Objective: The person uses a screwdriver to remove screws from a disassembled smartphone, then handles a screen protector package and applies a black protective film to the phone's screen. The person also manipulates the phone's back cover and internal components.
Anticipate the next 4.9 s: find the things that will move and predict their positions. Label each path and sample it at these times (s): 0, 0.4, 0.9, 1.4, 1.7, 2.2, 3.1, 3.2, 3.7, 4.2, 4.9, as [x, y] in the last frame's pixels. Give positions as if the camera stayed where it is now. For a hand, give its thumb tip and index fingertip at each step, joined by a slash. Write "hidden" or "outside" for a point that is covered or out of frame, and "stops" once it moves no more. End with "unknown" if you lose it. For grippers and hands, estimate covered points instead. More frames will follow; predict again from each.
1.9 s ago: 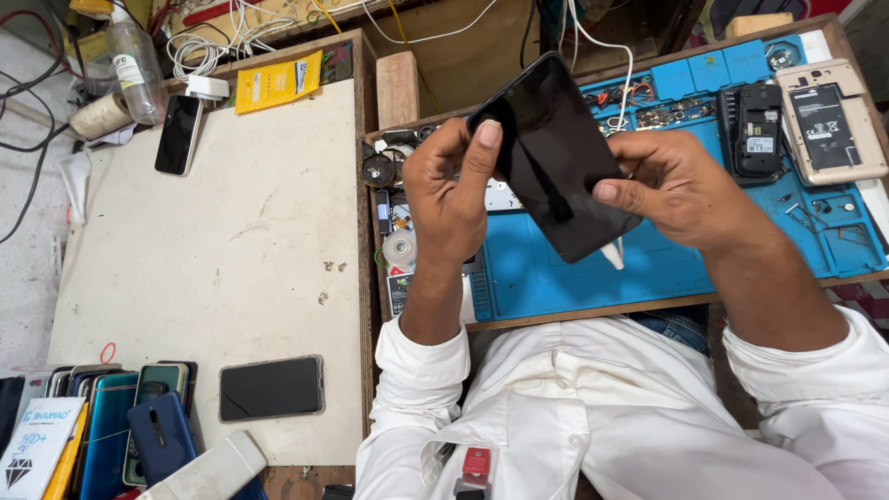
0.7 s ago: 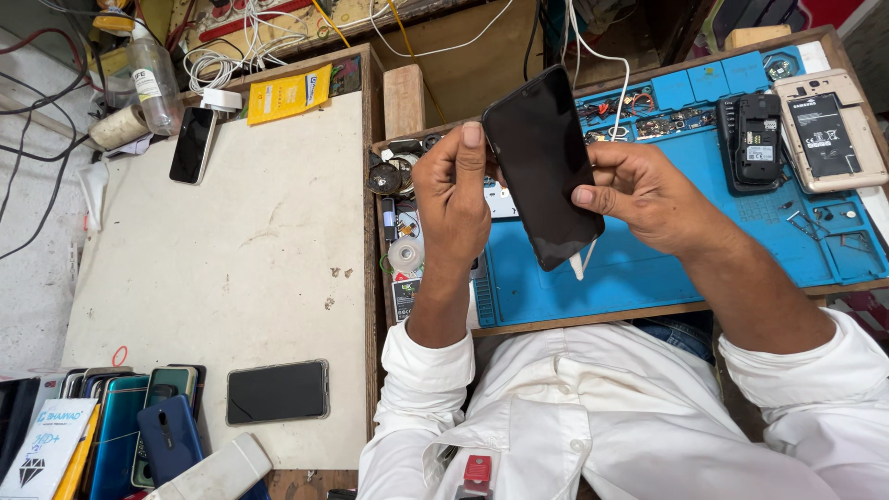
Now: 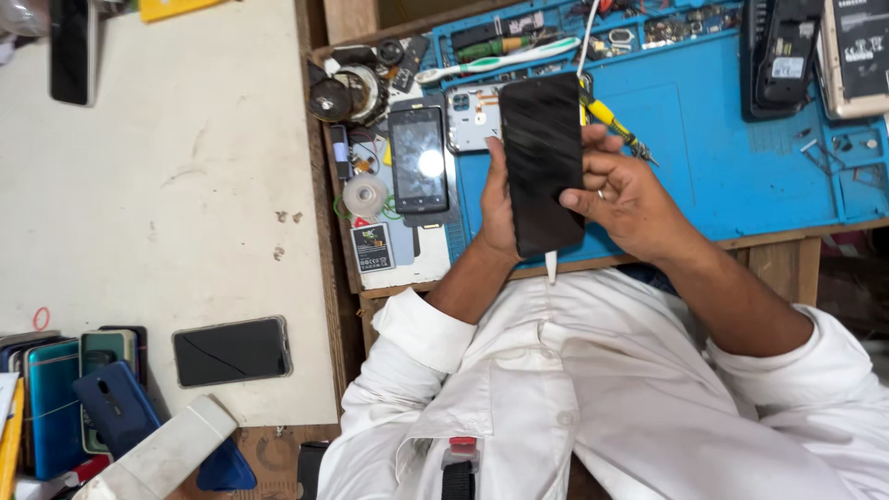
black smartphone with exposed battery: [542, 164] [548, 167] [558, 193] [561, 203] [562, 205] [552, 193] [546, 192] [547, 193] [548, 195] [545, 194] [536, 178]
white charging cable: [551, 267] [558, 266] [550, 279] [548, 286] [547, 287] [550, 284] [554, 280] [555, 280] [555, 280] [556, 280] [568, 272]
left hand: [482, 140]/[594, 137] [496, 143]/[590, 150] [515, 164]/[595, 180] [528, 172]/[598, 183] [530, 172]/[598, 183] [502, 163]/[592, 174] [495, 167]/[589, 168] [496, 168]/[589, 160] [497, 172]/[586, 157] [492, 172]/[591, 177] [484, 165]/[575, 150]
right hand: [565, 200]/[551, 180] [589, 127]/[594, 109] [558, 125]/[555, 124] [571, 122]/[568, 128] [569, 121]/[568, 129] [593, 104]/[587, 99] [601, 109]/[593, 117] [602, 109]/[593, 115] [604, 113]/[595, 118] [583, 134]/[580, 114] [708, 80]/[689, 83]

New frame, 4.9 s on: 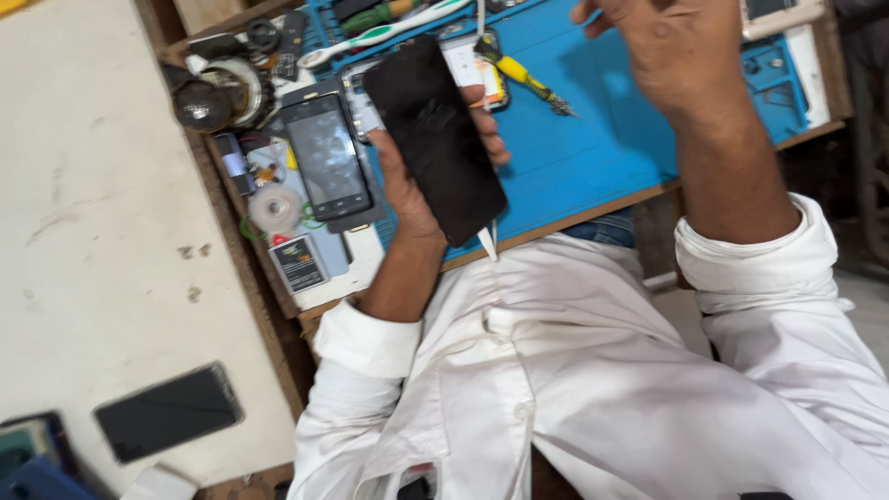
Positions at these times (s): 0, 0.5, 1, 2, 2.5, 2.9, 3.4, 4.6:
black smartphone with exposed battery: [435, 142] [443, 144] [480, 116] [482, 127] [483, 142] [494, 150] [497, 163] [499, 162]
white charging cable: [490, 244] [495, 156] [532, 221] [526, 244] [506, 258] [500, 265] [494, 289] [492, 280]
left hand: [366, 139]/[474, 98] [414, 151]/[433, 96] [477, 135]/[456, 89] [476, 144]/[466, 104] [480, 143]/[481, 111] [493, 150]/[489, 113] [479, 139]/[492, 117] [498, 152]/[493, 113]
right hand: outside [782, 85]/[792, 67] [777, 65]/[776, 47] [731, 83]/[733, 71] [485, 141]/[477, 110] [491, 107]/[499, 99] [484, 142]/[496, 104] [496, 122]/[516, 110]

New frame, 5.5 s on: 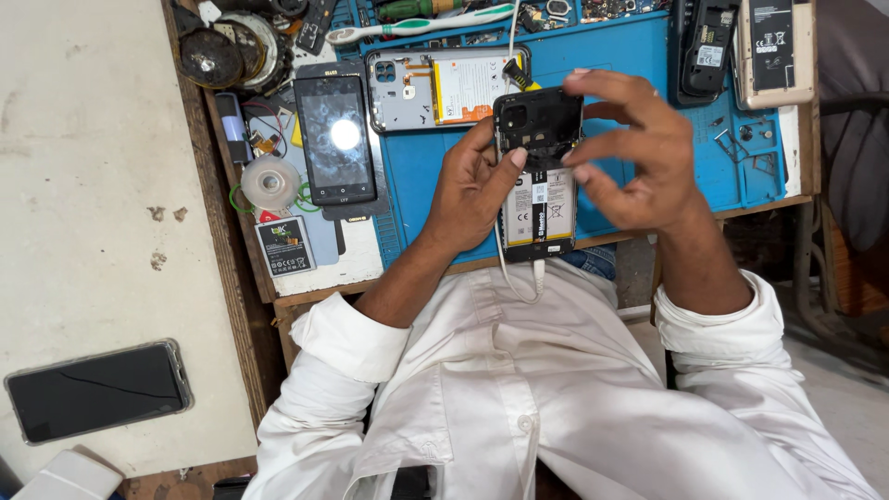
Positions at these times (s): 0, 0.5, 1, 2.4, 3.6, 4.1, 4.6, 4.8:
black smartphone with exposed battery: [538, 175] [547, 178] [550, 184] [544, 185] [523, 130] [512, 115] [438, 142] [429, 140]
yellow and black screwdriver: [522, 79] [522, 79] [522, 79] [522, 79] [522, 79] [522, 79] [522, 79] [554, 81]
white charging cable: [508, 282] [515, 278] [516, 278] [517, 290] [535, 250] outside [569, 122] [562, 127]
left hand: [522, 155]/[532, 121] [531, 157]/[547, 127] [532, 159]/[548, 131] [525, 157]/[539, 125] [486, 125]/[492, 91] [488, 140]/[466, 48] [402, 130]/[418, 64] [379, 129]/[406, 61]
right hand: [572, 163]/[570, 145] [568, 118]/[566, 86] [570, 122]/[565, 91] [565, 122]/[572, 84] [556, 156]/[562, 87] [588, 155]/[588, 134] [567, 125]/[590, 80] [579, 103]/[591, 74]

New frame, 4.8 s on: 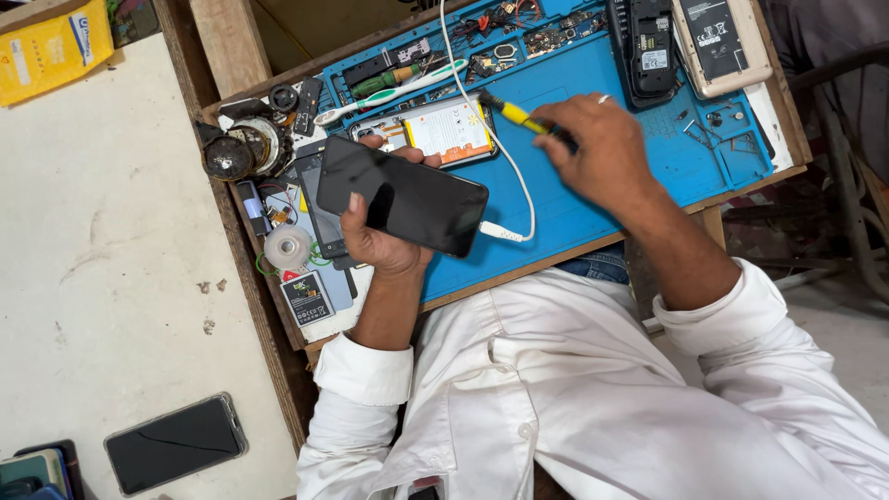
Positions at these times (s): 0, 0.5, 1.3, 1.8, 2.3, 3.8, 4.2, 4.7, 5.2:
black smartphone with exposed battery: [403, 196] [408, 201] [462, 226] [448, 196] [452, 192] [476, 198] [479, 199] [475, 198] [484, 197]
yellow and black screwdriver: [528, 121] [546, 82] [569, 81] stops
white charging cable: [514, 164] [511, 165] [446, 97] [491, 144] [606, 117] [570, 82] [585, 91] stops
left hand: [356, 195]/[376, 138] [350, 203]/[387, 143] [446, 216]/[487, 180] [470, 215]/[441, 150] [488, 202]/[458, 155] [514, 224]/[474, 145] [513, 217]/[480, 155] [504, 211]/[476, 156] [499, 209]/[478, 157]
right hand: [539, 138]/[541, 113] [524, 160]/[532, 122] [483, 163]/[478, 125] [535, 267]/[515, 167] [572, 200]/[561, 153] [512, 243]/[512, 160] [513, 241]/[514, 161] [508, 243]/[514, 157] [524, 221]/[526, 163]

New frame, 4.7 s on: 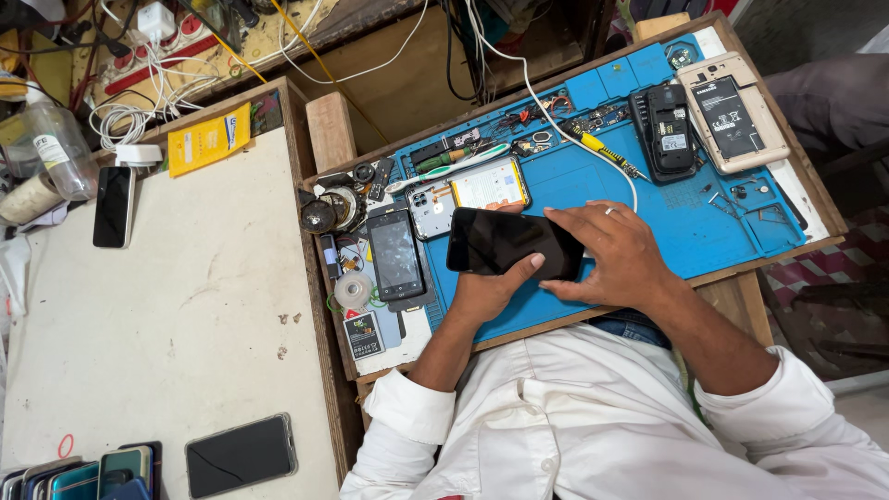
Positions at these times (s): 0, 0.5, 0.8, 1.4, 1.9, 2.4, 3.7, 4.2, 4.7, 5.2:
black smartphone with exposed battery: [515, 246] [523, 245] [533, 239] [506, 243] [509, 258] [498, 253] [488, 249] stops
white charging cable: [604, 158] [604, 162] [606, 167] [611, 181] [601, 190] [597, 193] [585, 190] stops
left hand: [541, 258]/[517, 212] [536, 255]/[519, 212] [527, 245]/[508, 217] [475, 259]/[456, 213] [481, 262]/[475, 231] [480, 252]/[478, 240] stops
right hand: [545, 286]/[549, 212] [558, 266]/[559, 217] [571, 235]/[575, 220] [542, 271]/[542, 267] [527, 287]/[513, 244] [526, 257]/[521, 252] [511, 260]/[512, 255] stops

